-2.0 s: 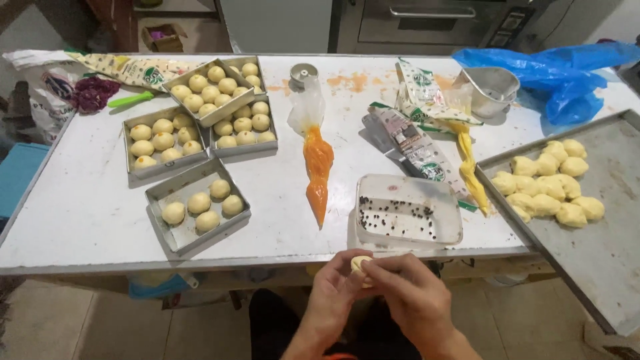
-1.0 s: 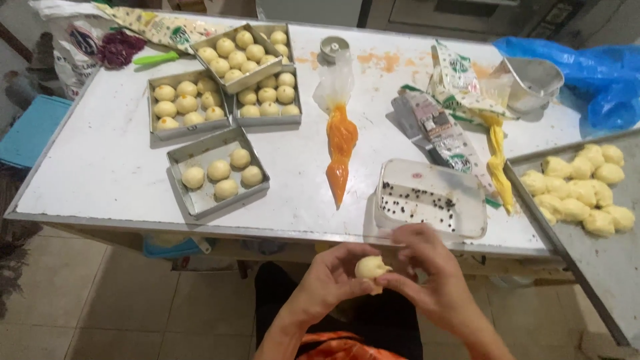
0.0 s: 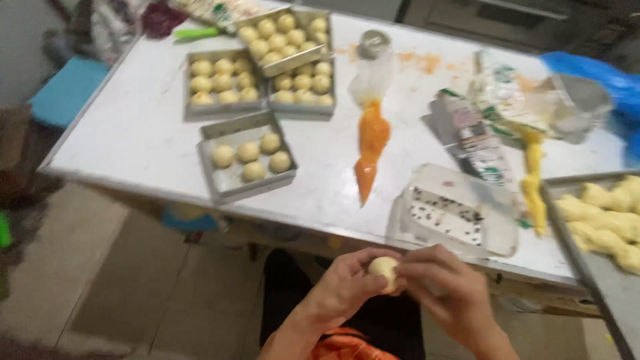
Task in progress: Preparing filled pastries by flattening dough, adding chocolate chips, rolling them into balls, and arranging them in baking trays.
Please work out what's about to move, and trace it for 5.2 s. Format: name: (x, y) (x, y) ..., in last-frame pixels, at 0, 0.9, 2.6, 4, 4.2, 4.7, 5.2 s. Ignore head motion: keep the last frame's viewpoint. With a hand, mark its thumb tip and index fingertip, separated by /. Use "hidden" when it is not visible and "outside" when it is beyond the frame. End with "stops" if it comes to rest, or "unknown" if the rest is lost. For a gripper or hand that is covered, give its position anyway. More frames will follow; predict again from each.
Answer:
pale yellow dough ball: (383, 271) hidden (230, 175) stops
pale yellow dough piece: hidden hidden outside (409, 249) (398, 250) (403, 263) (443, 262)
left hand: (390, 279)/(399, 256) (229, 169)/(224, 171) (316, 241)/(310, 224) (367, 238)/(385, 244) (366, 236)/(368, 237) (358, 231)/(369, 263) (379, 254)/(384, 241)
right hand: (404, 281)/(399, 266) (449, 293)/(444, 280) outside (403, 260)/(415, 243) (394, 267)/(387, 255) (379, 282)/(377, 267) (409, 289)/(414, 274)

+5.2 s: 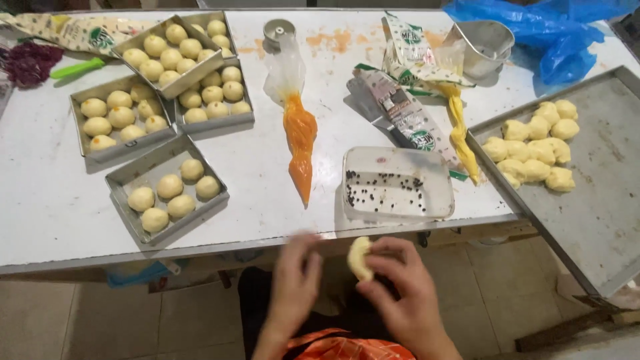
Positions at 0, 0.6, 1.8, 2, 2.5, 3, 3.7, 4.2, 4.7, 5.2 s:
pale yellow dough piece: (360, 258) (331, 198) (325, 205) (326, 203) (329, 198) (371, 184) (357, 186) (355, 201) (355, 201) (373, 234)
left hand: (324, 253)/(328, 236) (355, 201)/(337, 182) (341, 204)/(328, 194) (342, 202)/(328, 190) (346, 198)/(328, 182) (385, 193)/(372, 177) (386, 208)/(372, 178) (385, 209)/(383, 183) (374, 219)/(381, 198) (397, 249)/(395, 217)
right hand: (358, 280)/(360, 263) (430, 191)/(454, 180) (382, 203)/(381, 183) (338, 210)/(337, 194) (354, 205)/(348, 200) (383, 184)/(371, 172) (393, 173)/(386, 164) (415, 214)/(367, 188) (394, 211)/(393, 187) (372, 231)/(364, 202)

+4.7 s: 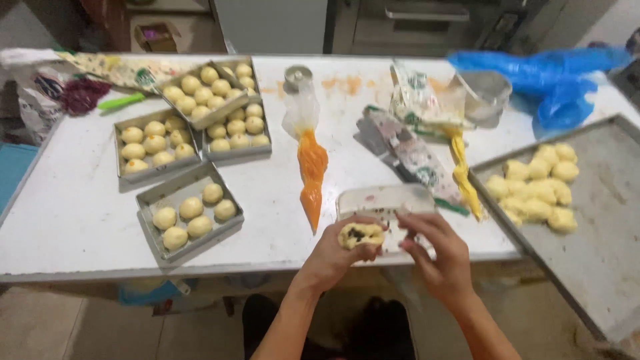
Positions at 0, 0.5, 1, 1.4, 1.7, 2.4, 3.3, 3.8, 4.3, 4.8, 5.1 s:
pale yellow dough piece: (360, 236) (375, 269) (374, 279) (355, 259) (349, 280) (347, 290) (251, 245) hidden hidden hidden (159, 209)
pale yellow dough piece: (562, 219) (562, 219) (562, 219) (562, 219) (562, 219) (562, 219) (562, 219) (562, 219) (562, 219) outside (558, 254)
left hand: (376, 253)/(384, 235) (397, 284)/(396, 253) (390, 295)/(387, 233) (363, 278)/(361, 245) (358, 297)/(364, 255) (353, 292)/(357, 272) (261, 254)/(251, 228) (172, 210)/(161, 205) unknown
right hand: (396, 248)/(395, 225) (375, 266)/(368, 238) (374, 268)/(372, 264) (371, 277)/(372, 262) (364, 297)/(359, 276) (366, 298)/(356, 282) (385, 288)/(382, 257) (442, 303)/(440, 279) (590, 255)/(594, 264) outside (593, 258)/(572, 261)

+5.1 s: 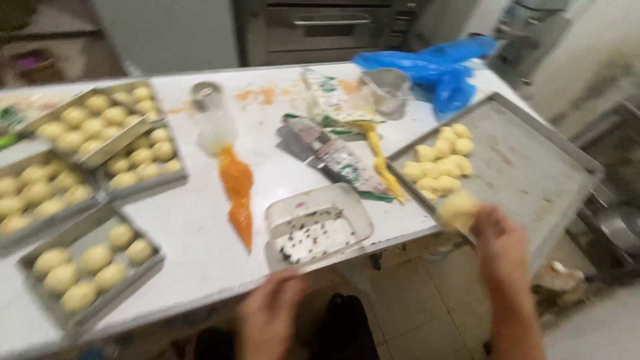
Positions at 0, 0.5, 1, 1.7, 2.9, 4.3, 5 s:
pale yellow dough piece: (457, 211) (302, 270) (297, 282) (304, 278) (280, 253) (300, 215) (283, 222)
left hand: (286, 282)/(289, 275) (266, 248)/(290, 259) (268, 253)/(287, 272) (280, 277)/(279, 268) (284, 250)/(272, 231) (313, 223)/(302, 202) (313, 229)/(294, 196)
right hand: (483, 207)/(471, 214) (313, 284)/(316, 259) (305, 291)/(304, 269) (318, 299)/(311, 273) (317, 240)/(316, 217) (307, 213)/(295, 202) (324, 227)/(321, 224)

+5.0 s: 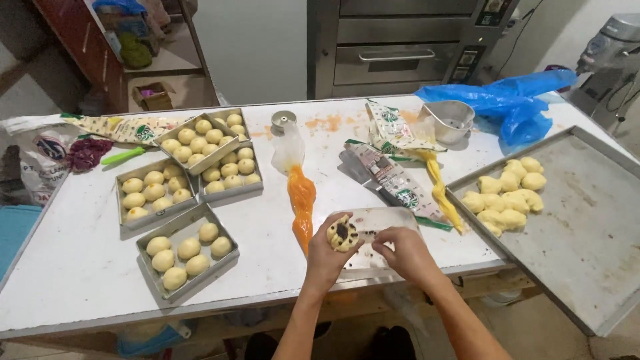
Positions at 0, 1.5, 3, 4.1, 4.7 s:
pale yellow dough piece: (342, 235) (343, 247) (342, 283) (365, 280) (347, 296)
left hand: (369, 245)/(354, 213) (367, 240)/(368, 230) (364, 295)/(368, 257) (360, 294)/(355, 276) (343, 304)/(340, 274)
right hand: (378, 247)/(375, 244) (392, 239)/(383, 234) (355, 309)/(348, 281) (372, 292)/(371, 272) (363, 298)/(360, 287)

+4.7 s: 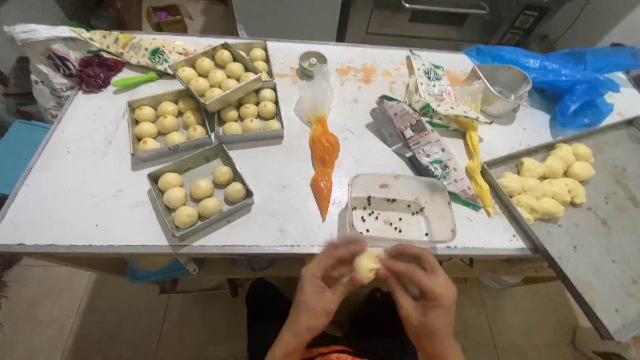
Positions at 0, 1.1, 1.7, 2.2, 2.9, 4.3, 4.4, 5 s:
pale yellow dough piece: (367, 265) (345, 271) (335, 268) (338, 274) hidden (189, 170) stops
clear plastic container of chocolate chips: (400, 208) (400, 208) (400, 208) (400, 208) (400, 208) (390, 205) (390, 206) (382, 202)
left hand: (364, 274)/(363, 242) (352, 275)/(353, 254) (345, 278)/(346, 260) (345, 283)/(345, 258) (203, 171)/(189, 158) (344, 236)/(327, 211) stops
right hand: (383, 269)/(382, 258) (364, 279)/(355, 260) (358, 284)/(348, 274) (361, 290)/(356, 268) (419, 283)/(426, 259) (485, 201)/(471, 175) (473, 203)/(455, 182) (475, 205)/(465, 188)

